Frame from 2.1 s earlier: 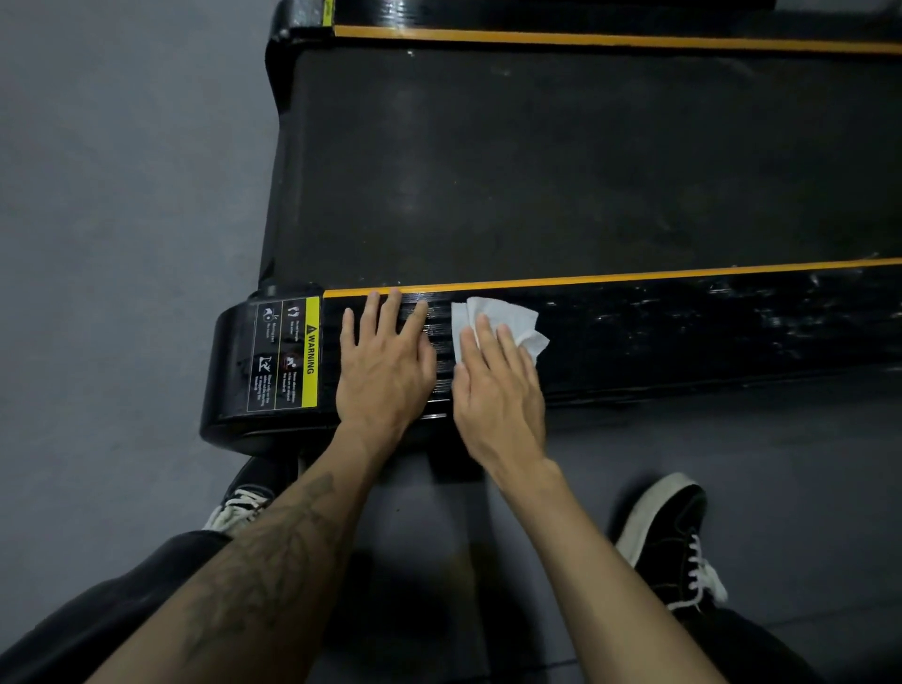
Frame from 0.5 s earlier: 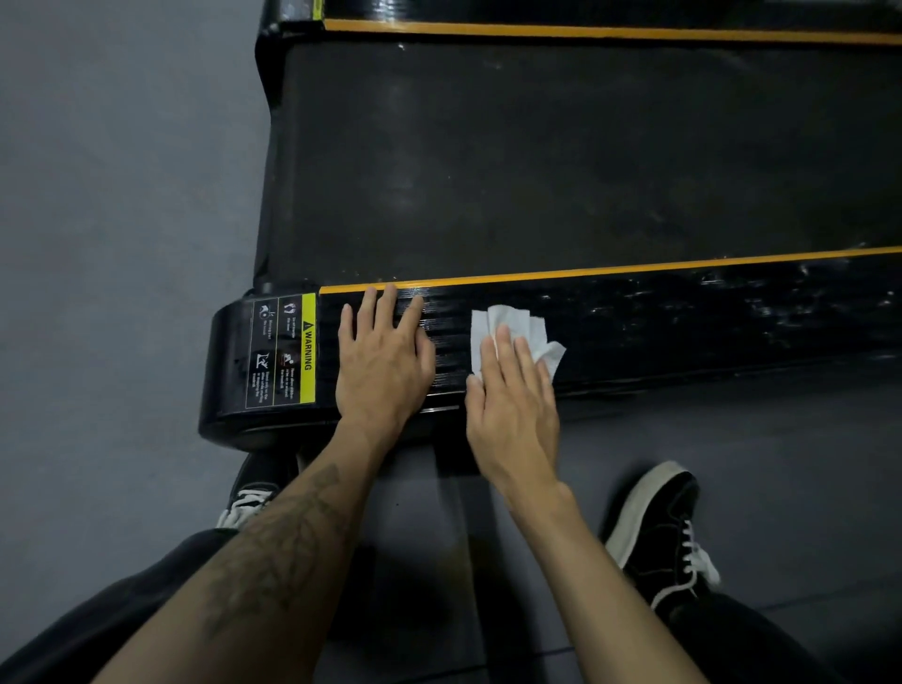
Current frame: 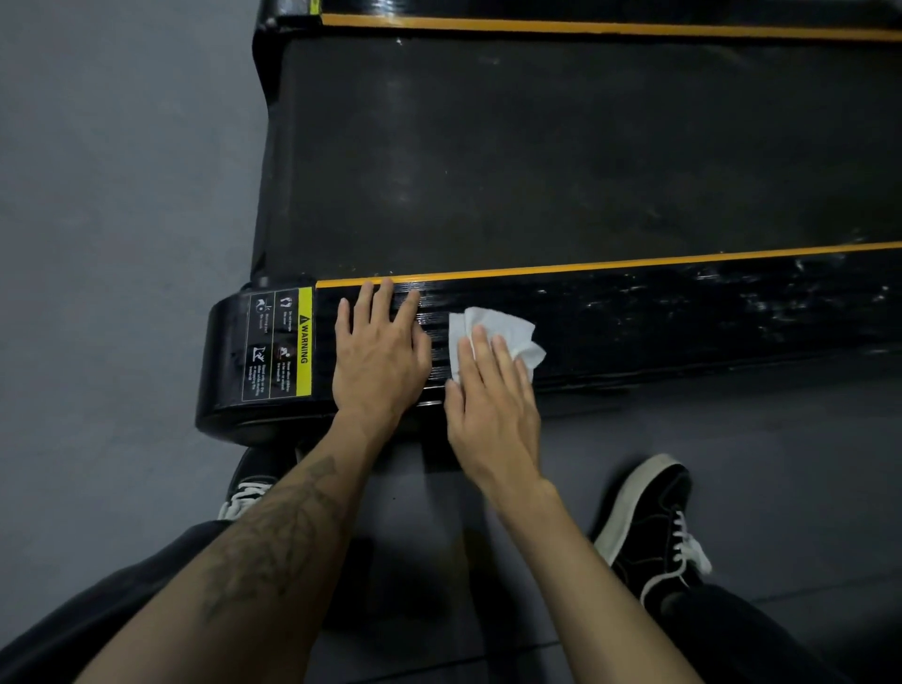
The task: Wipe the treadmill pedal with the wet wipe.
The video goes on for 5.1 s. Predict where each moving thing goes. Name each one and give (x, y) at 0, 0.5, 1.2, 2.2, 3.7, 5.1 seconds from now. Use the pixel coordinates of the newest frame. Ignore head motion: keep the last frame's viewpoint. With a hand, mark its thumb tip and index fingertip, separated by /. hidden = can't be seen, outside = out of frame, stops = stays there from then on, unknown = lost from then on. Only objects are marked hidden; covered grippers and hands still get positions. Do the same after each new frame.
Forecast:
white wet wipe: (495, 341) (503, 348) (513, 350) (525, 343) (526, 307) (517, 292)
left hand: (416, 325)/(406, 292) (415, 327)/(407, 294) (431, 333)/(431, 301) (456, 325)/(444, 289) stops
right hand: (456, 383)/(471, 343) (468, 387)/(486, 346) (479, 392)/(495, 349) (496, 381)/(502, 343) (498, 337)/(500, 303) (485, 317)/(493, 281)

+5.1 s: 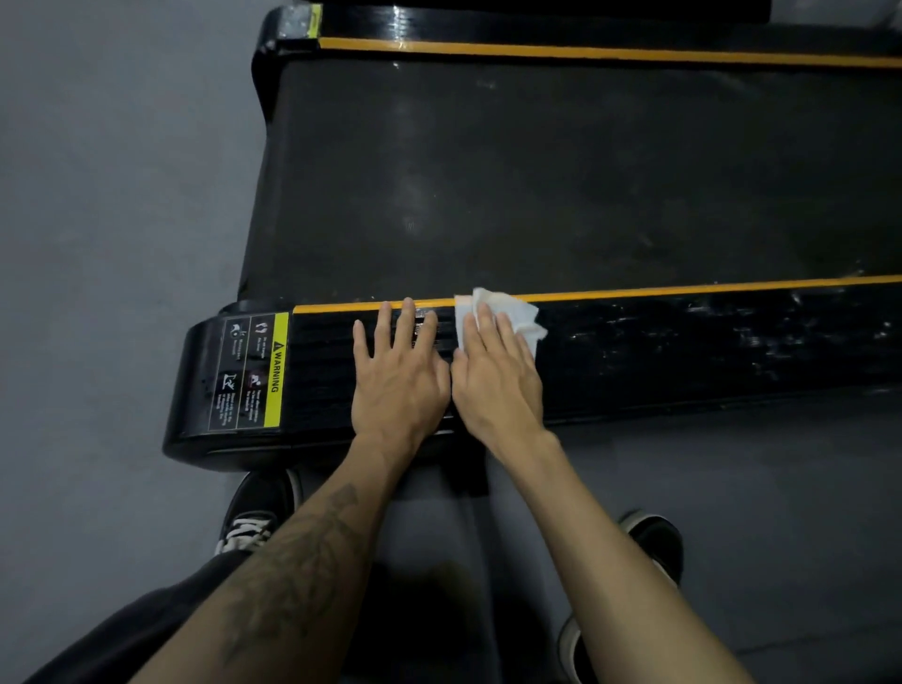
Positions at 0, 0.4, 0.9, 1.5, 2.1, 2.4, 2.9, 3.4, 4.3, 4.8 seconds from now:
white wet wipe: (498, 323) (488, 315) (506, 311) (514, 314) (546, 328) (554, 318) (543, 332) (543, 323) (550, 352) (554, 344)
left hand: (436, 351)/(425, 316) (434, 353)/(427, 316) (439, 354)/(436, 316) (451, 349)/(444, 324) (471, 351)/(459, 320) (470, 354)/(459, 319) (474, 352)/(462, 318) stops
right hand: (464, 348)/(474, 311) (461, 338)/(462, 302) (484, 329)/(485, 291) (486, 336)/(492, 300) (512, 351)/(521, 322) (522, 342)/(533, 305) (503, 356)/(518, 318) (513, 344)/(520, 306) (511, 383)/(519, 353) (523, 372)/(526, 338)

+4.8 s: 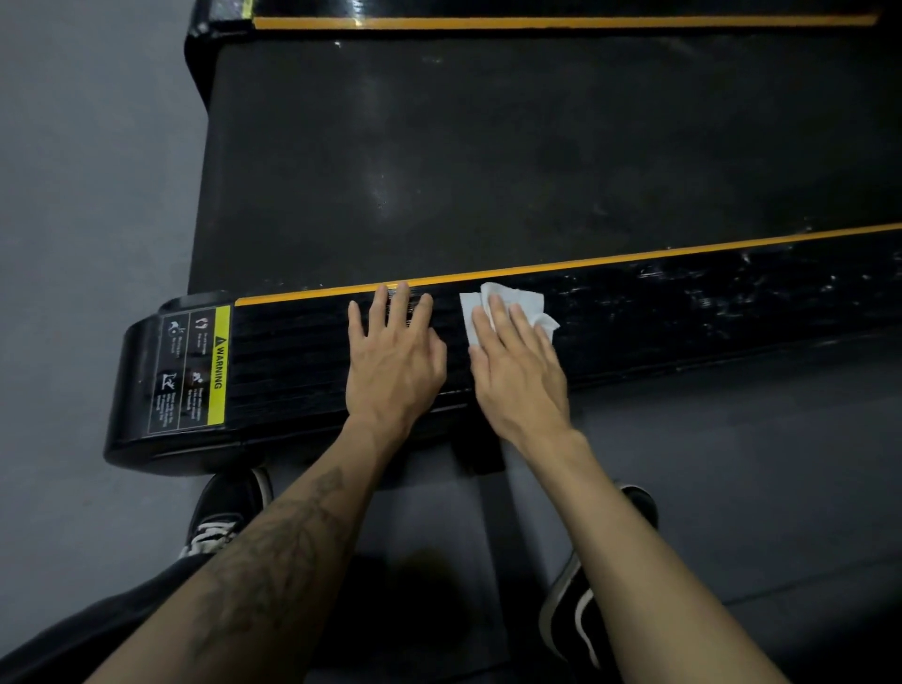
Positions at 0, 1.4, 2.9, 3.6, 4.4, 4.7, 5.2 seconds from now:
white wet wipe: (506, 316) (508, 339) (527, 356) (546, 346) (571, 345) (557, 334) (562, 338)
left hand: (430, 332)/(419, 299) (434, 332)/(427, 299) (443, 330)/(437, 303) (467, 315)/(456, 286) (482, 318)/(462, 285) (481, 309)/(461, 286) (476, 313)/(463, 284)
right hand: (475, 346)/(480, 313) (480, 368)/(488, 333) (501, 387)/(508, 346) (525, 382)/(526, 338) (548, 381)/(548, 340) (537, 366)/(534, 326) (534, 369)/(534, 332)

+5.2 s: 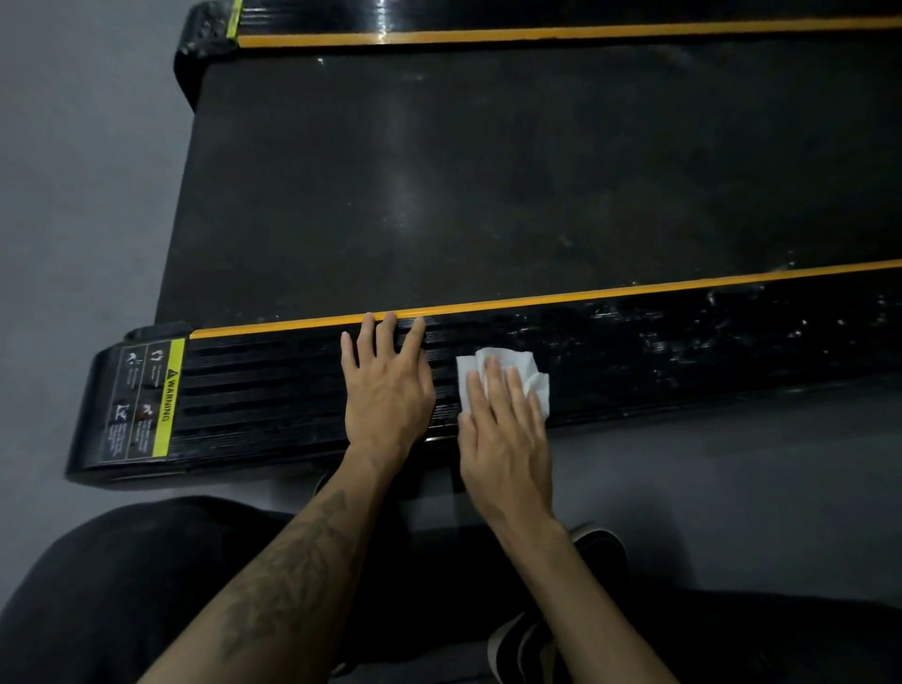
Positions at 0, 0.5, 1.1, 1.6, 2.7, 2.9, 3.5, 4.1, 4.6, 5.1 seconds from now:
white wet wipe: (502, 382) (487, 363) (497, 359) (481, 323) (506, 314) (517, 332) (532, 325) (527, 336) (546, 352) (535, 360)
left hand: (418, 353)/(411, 321) (415, 355)/(411, 321) (417, 355)/(412, 321) (416, 355)/(413, 321) (422, 358)/(422, 319) (429, 359)/(425, 324) (449, 359)/(440, 322) stops
right hand: (469, 413)/(478, 373) (455, 394)/(460, 357) (463, 386)/(473, 348) (459, 345)/(456, 309) (484, 336)/(486, 305) (481, 352)/(494, 318) (504, 347)/(511, 313) (497, 360)/(508, 324) (508, 375)/(527, 339) (496, 383)/(515, 345)

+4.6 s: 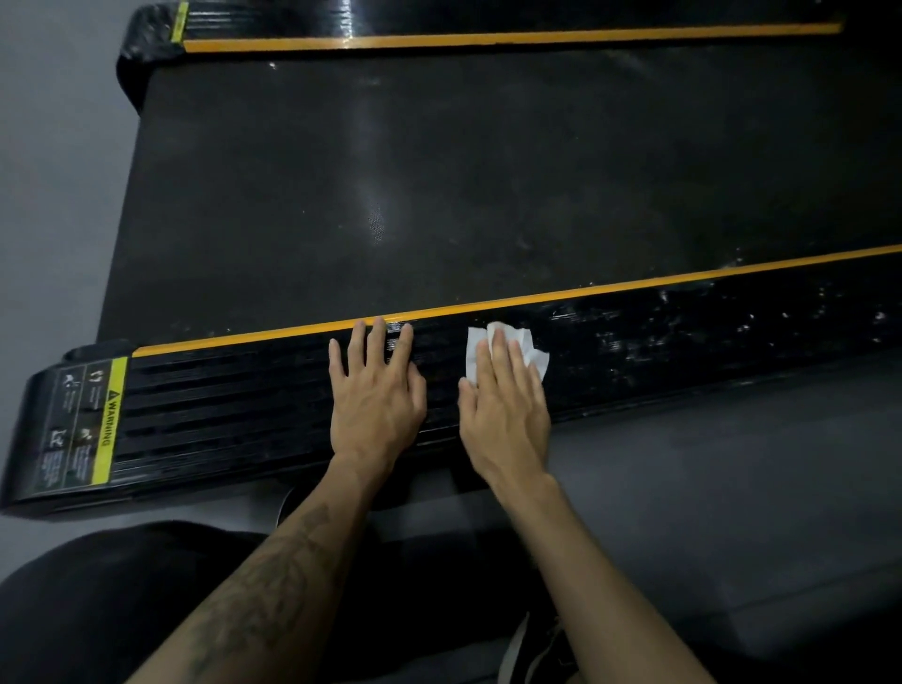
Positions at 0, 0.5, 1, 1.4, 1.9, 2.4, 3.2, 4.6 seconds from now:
white wet wipe: (505, 355) (494, 364) (508, 355) (506, 332) (502, 336) (515, 332) (503, 367) (519, 401)
left hand: (410, 367)/(399, 328) (412, 367)/(401, 328) (412, 367)/(401, 328) (412, 368)/(401, 329) (412, 369)/(401, 329) (413, 368)/(401, 329) (414, 367)/(403, 328) (435, 368)/(423, 335)
right hand: (467, 380)/(486, 343) (455, 389)/(474, 349) (470, 377)/(489, 339) (471, 351)/(485, 312) (460, 352)/(474, 315) (475, 343)/(488, 310) (461, 393)/(483, 348) (479, 432)/(501, 386)

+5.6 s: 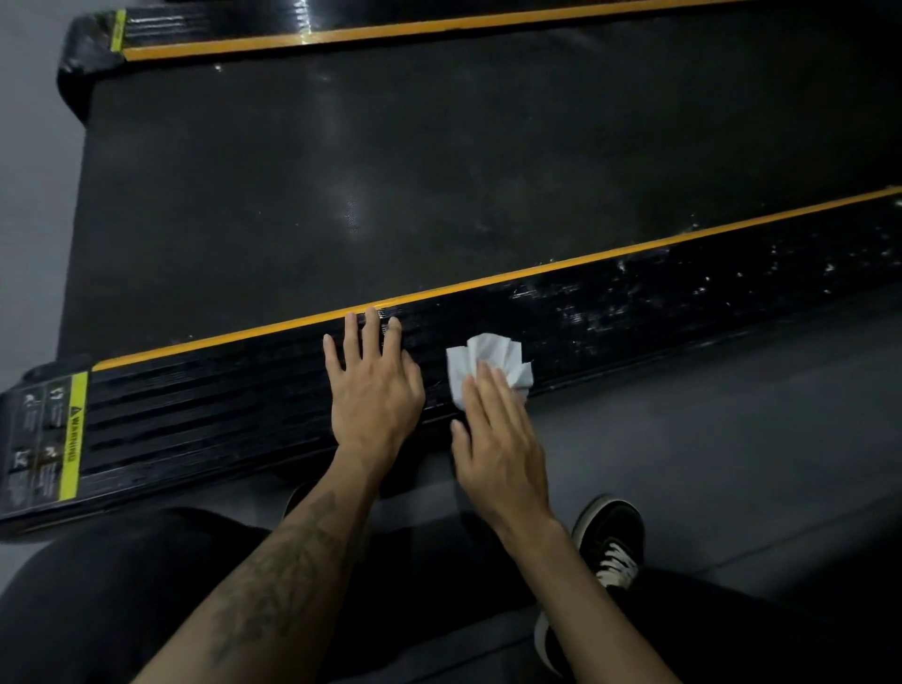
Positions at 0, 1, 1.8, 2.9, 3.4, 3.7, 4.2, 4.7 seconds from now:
white wet wipe: (488, 369) (501, 367) (494, 362) (506, 373) (497, 373) (509, 374) (524, 358) (538, 363)
left hand: (402, 355)/(387, 323) (410, 357)/(402, 318) (412, 357)/(402, 317) (414, 355)/(402, 317) (417, 357)/(410, 317) (423, 346)/(409, 321) (445, 347)/(432, 308) (450, 342)/(433, 303)
right hand: (464, 418)/(477, 375) (487, 410)/(491, 368) (483, 387)/(482, 371) (486, 415)/(496, 376) (465, 416)/(474, 370) (477, 411)/(492, 371) (496, 392)/(506, 351) (504, 398)/(523, 363)

